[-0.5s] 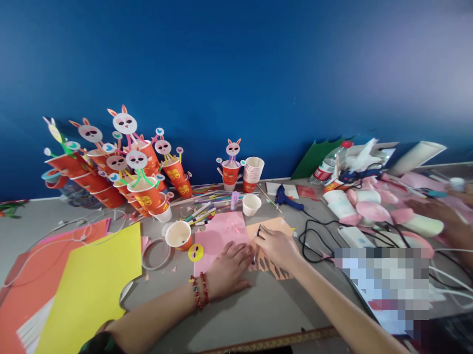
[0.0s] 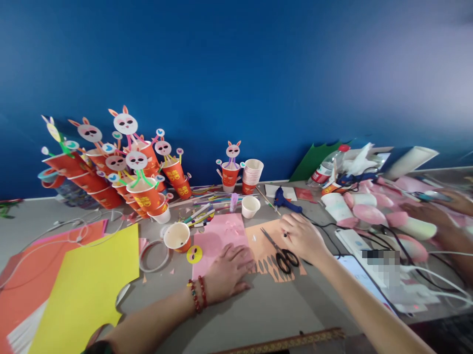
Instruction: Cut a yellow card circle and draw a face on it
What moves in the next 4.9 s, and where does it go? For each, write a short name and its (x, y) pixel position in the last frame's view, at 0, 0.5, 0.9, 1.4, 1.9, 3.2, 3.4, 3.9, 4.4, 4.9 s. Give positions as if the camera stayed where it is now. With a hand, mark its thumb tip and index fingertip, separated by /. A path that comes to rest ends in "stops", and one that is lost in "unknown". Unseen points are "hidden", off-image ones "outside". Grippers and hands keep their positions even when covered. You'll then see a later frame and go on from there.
peach card sheet with cut-outs: (271, 250) (271, 250) (271, 250) (271, 250) (271, 259) (297, 284) (305, 292) (244, 283) (246, 275) (238, 282)
black-handled scissors: (279, 251) (281, 249) (264, 203) stops
black pen: (287, 234) (272, 231) (281, 215) (282, 221) (283, 224) (336, 227) (350, 227) (270, 232) (324, 260) (263, 238)
left hand: (252, 289)/(255, 264) (251, 289)/(255, 264) (251, 290)/(254, 264) (252, 289)/(253, 260) (251, 290)/(252, 258) (248, 280)/(251, 256) (229, 249)/(237, 238) (217, 256)/(225, 251) (216, 260)/(223, 253) (206, 268)/(211, 264)
right hand: (286, 231)/(282, 233) (273, 235)/(278, 237) (279, 219)/(282, 222) (282, 234)/(282, 226) (286, 235)/(282, 231) unknown

